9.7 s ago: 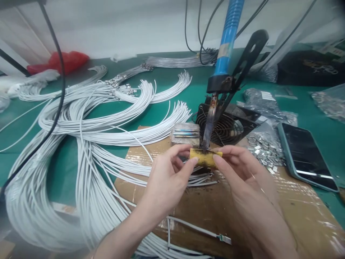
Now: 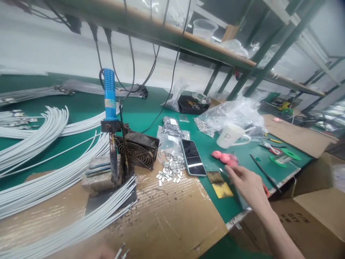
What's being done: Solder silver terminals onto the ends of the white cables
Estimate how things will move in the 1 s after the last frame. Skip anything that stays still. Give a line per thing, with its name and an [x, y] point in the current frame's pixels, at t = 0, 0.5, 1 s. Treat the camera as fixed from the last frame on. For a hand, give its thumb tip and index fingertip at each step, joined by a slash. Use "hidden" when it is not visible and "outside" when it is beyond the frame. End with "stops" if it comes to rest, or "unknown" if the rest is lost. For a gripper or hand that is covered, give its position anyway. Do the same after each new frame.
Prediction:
small silver terminal: [223, 170] [204, 183] [151, 220]
right hand: [225, 166]/[227, 171] [214, 168]/[216, 173] [162, 207]/[162, 210]

